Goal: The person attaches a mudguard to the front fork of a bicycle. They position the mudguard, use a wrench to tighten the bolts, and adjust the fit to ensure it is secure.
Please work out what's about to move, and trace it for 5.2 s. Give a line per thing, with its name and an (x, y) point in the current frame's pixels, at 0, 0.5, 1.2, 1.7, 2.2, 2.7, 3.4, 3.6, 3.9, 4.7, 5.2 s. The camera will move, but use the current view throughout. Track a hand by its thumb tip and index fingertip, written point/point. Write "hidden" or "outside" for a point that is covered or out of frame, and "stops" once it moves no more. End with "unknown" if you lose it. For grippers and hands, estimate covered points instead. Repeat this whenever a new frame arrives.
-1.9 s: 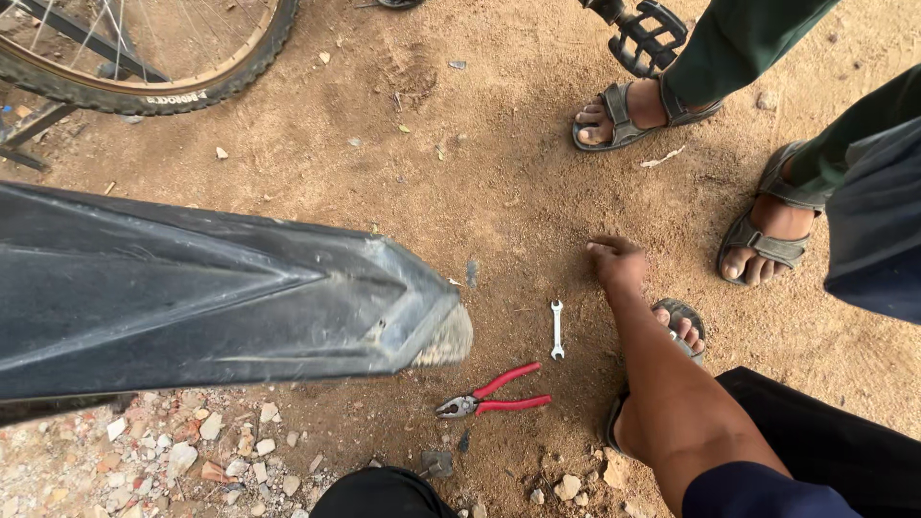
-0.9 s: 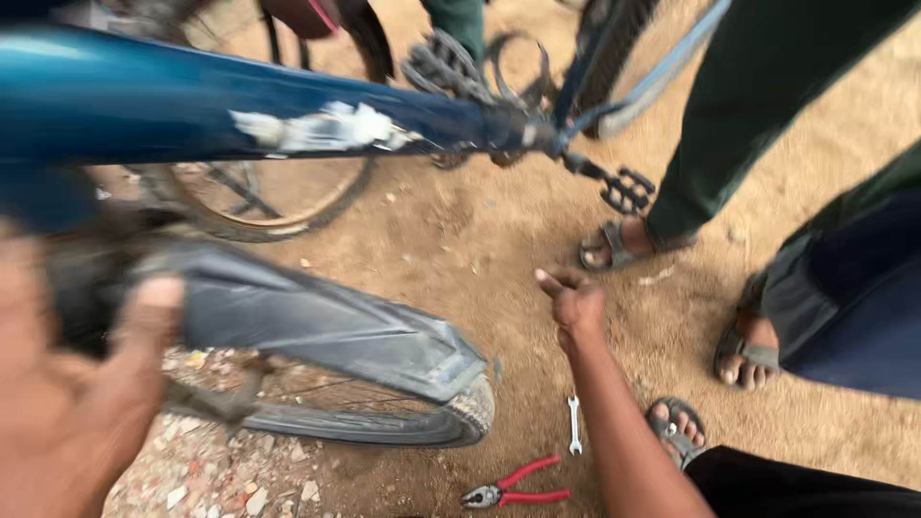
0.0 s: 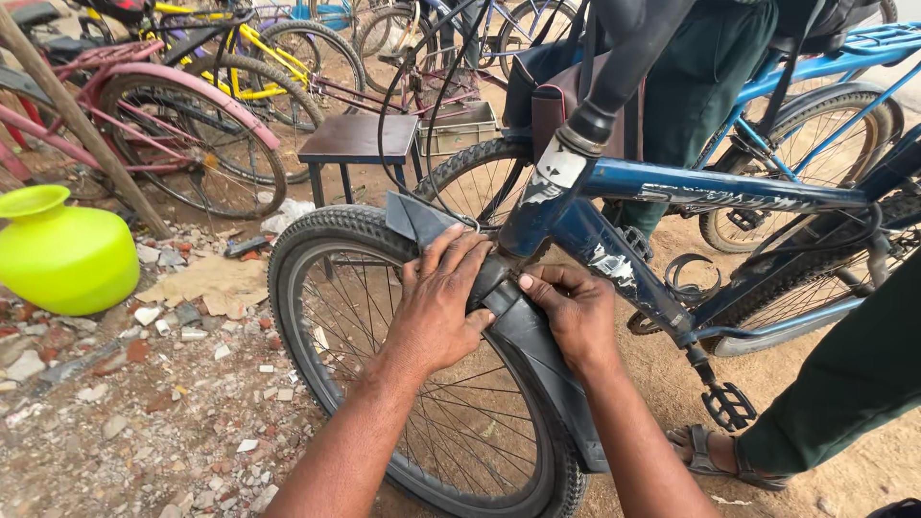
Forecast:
small metal nut: (518, 276) (517, 278) (553, 312) (581, 338) (527, 280) (516, 278) hidden hidden hidden hidden hidden
right hand: (523, 280)/(524, 274) (523, 283)/(531, 273) (646, 347)/(633, 335) (590, 349)/(579, 325) (531, 295)/(536, 279) (518, 289)/(527, 275) (523, 272)/(529, 268) (519, 275)/(529, 275) (514, 285)/(535, 279) (510, 287)/(522, 278) (511, 293)/(525, 279)

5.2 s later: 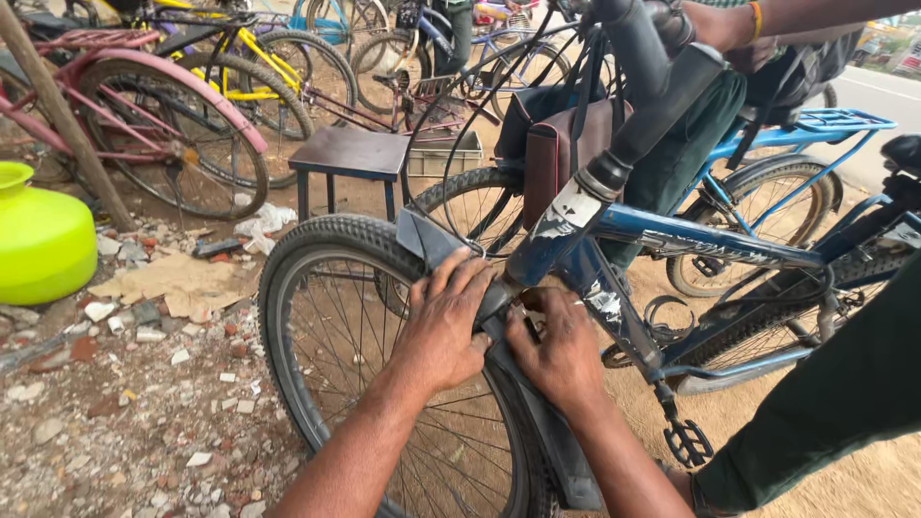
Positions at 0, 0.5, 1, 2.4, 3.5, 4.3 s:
grey plastic mudguard: (498, 337) (499, 336) (497, 335) (517, 325) (501, 313) (494, 310)
dark blue bicycle: (604, 299) (604, 299) (604, 299) (633, 290) (599, 284) (599, 284)
left hand: (482, 341)/(485, 266) (483, 343)/(485, 266) (481, 340)/(486, 265) (431, 248)/(412, 255) (430, 241)/(433, 257) (437, 241)/(433, 257)
right hand: (511, 313)/(525, 300) (512, 310)/(526, 294) (517, 309)/(532, 304) outside (521, 297)/(529, 286) (517, 292)/(524, 290)

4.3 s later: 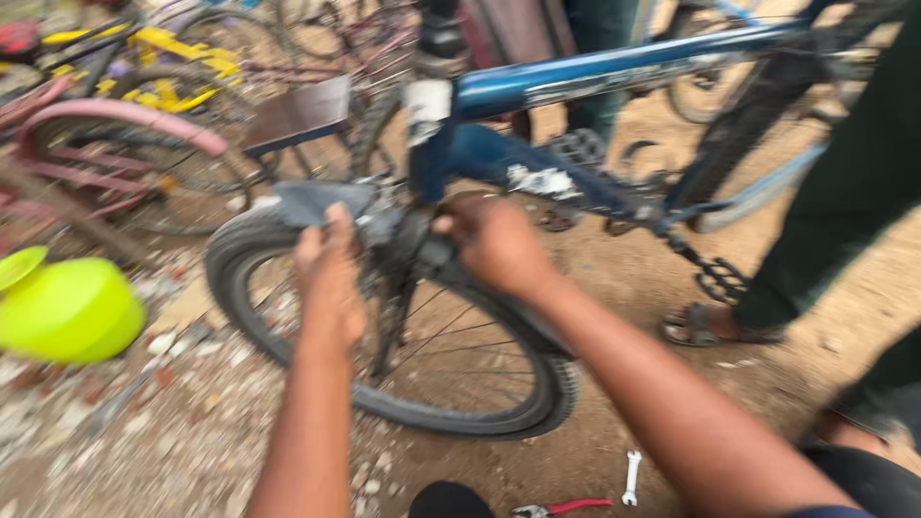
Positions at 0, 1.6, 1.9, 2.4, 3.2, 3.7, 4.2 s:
grey plastic mudguard: (435, 255) (432, 273) (453, 271) (439, 268) stops
small silver wrench: (632, 478) (620, 475) (643, 326) (431, 259) (399, 275) (407, 273) (415, 272)
left hand: (335, 208)/(346, 224) (341, 230)/(336, 235) (345, 222)/(347, 222) stops
right hand: (445, 229)/(454, 222) (628, 500)/(630, 491) (646, 337)/(653, 338) (460, 274)/(466, 260) (415, 314)/(411, 297) (513, 251)/(514, 237) (452, 298)/(456, 290)

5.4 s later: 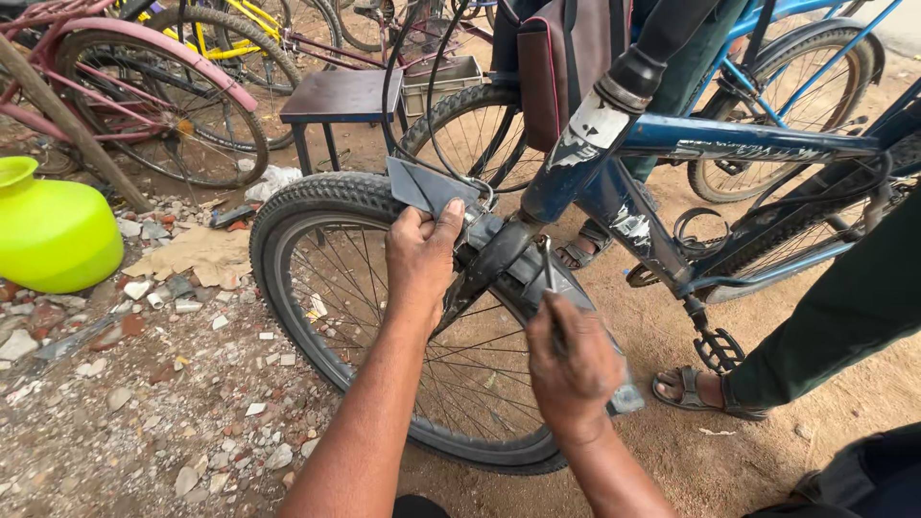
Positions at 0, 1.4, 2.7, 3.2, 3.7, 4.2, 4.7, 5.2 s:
small silver wrench: (548, 273) hidden (621, 226) (543, 266) (624, 174) (540, 263) (622, 157) (543, 261)
right hand: (548, 300)/(558, 288) (559, 255)/(556, 246) (653, 222)/(644, 217) (541, 308)/(549, 298) (622, 180)/(610, 190) (541, 296)/(553, 283) (603, 167)/(593, 170) (546, 287)/(552, 281)

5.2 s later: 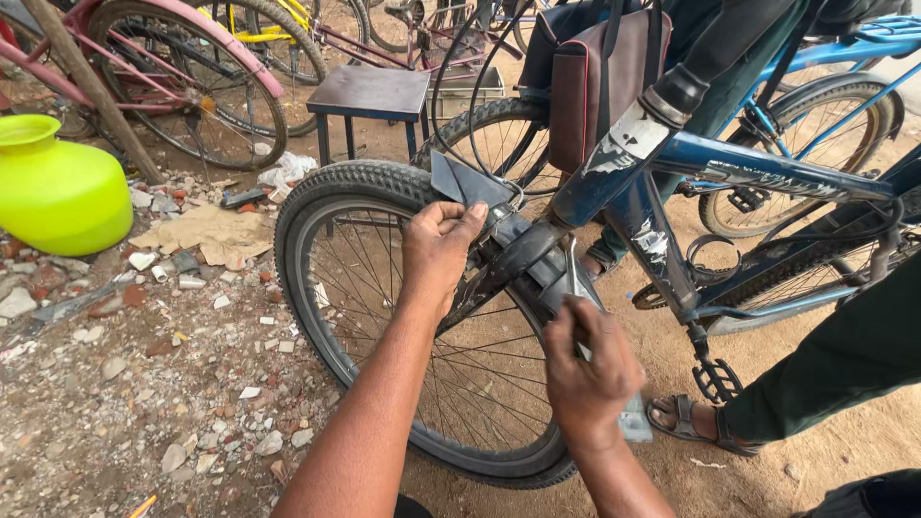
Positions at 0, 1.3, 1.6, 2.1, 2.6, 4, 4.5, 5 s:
small silver wrench: (573, 273) (561, 284) (661, 183) (570, 282) (547, 279) (571, 283) (580, 255) (613, 282)
right hand: (573, 299)/(579, 293) (541, 326)/(550, 316) (633, 200)/(610, 209) (555, 315)/(563, 305) (523, 318)/(530, 307) (552, 313)/(560, 302) (588, 269)/(582, 261) (631, 300)/(621, 282)

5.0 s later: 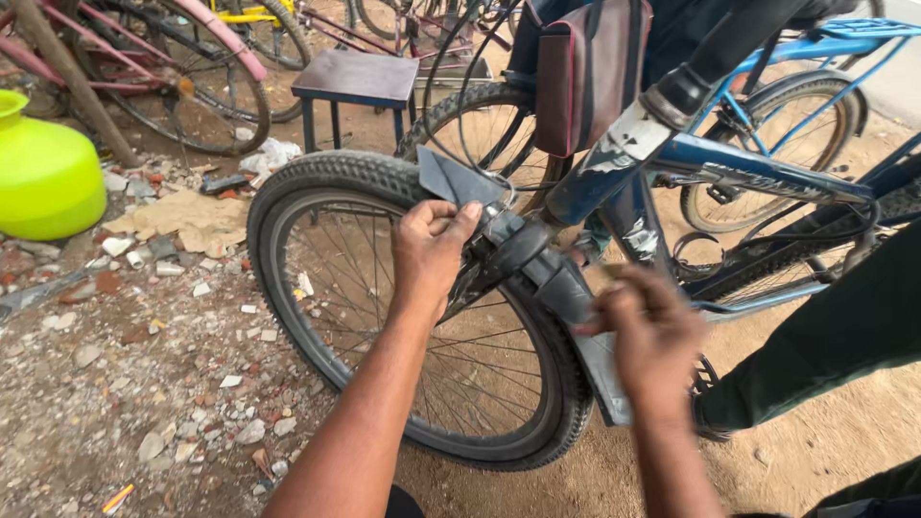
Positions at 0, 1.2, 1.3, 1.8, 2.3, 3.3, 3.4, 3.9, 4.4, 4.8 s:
grey plastic mudguard: (547, 273) (542, 276) (540, 276) (557, 283) (563, 257) (563, 257) (563, 257) (568, 247) (540, 236) (568, 235)
small silver wrench: (607, 273) (565, 273) (561, 272) (586, 241) (733, 152) (627, 275) (619, 283) (602, 253) (604, 256) hidden
dark blue bicycle: (640, 236) (640, 236) (640, 236) (640, 236) (727, 197) (686, 226) stops
left hand: (475, 209)/(468, 219) (479, 208)/(469, 212) (478, 209)/(469, 213) (481, 211)/(470, 217) outside (534, 194)/(503, 171) (504, 205)/(471, 176) (497, 256)/(460, 179) (497, 253)/(463, 156) (490, 266)/(469, 150)
right hand: (625, 291)/(615, 273) (557, 309)/(557, 292) (542, 310)/(545, 293) (572, 230)/(552, 229) (717, 203)/(762, 164) (658, 288)/(655, 278) (634, 302)/(633, 285) (594, 278)/(607, 253) (605, 254)/(607, 233) (624, 308)/(657, 269)

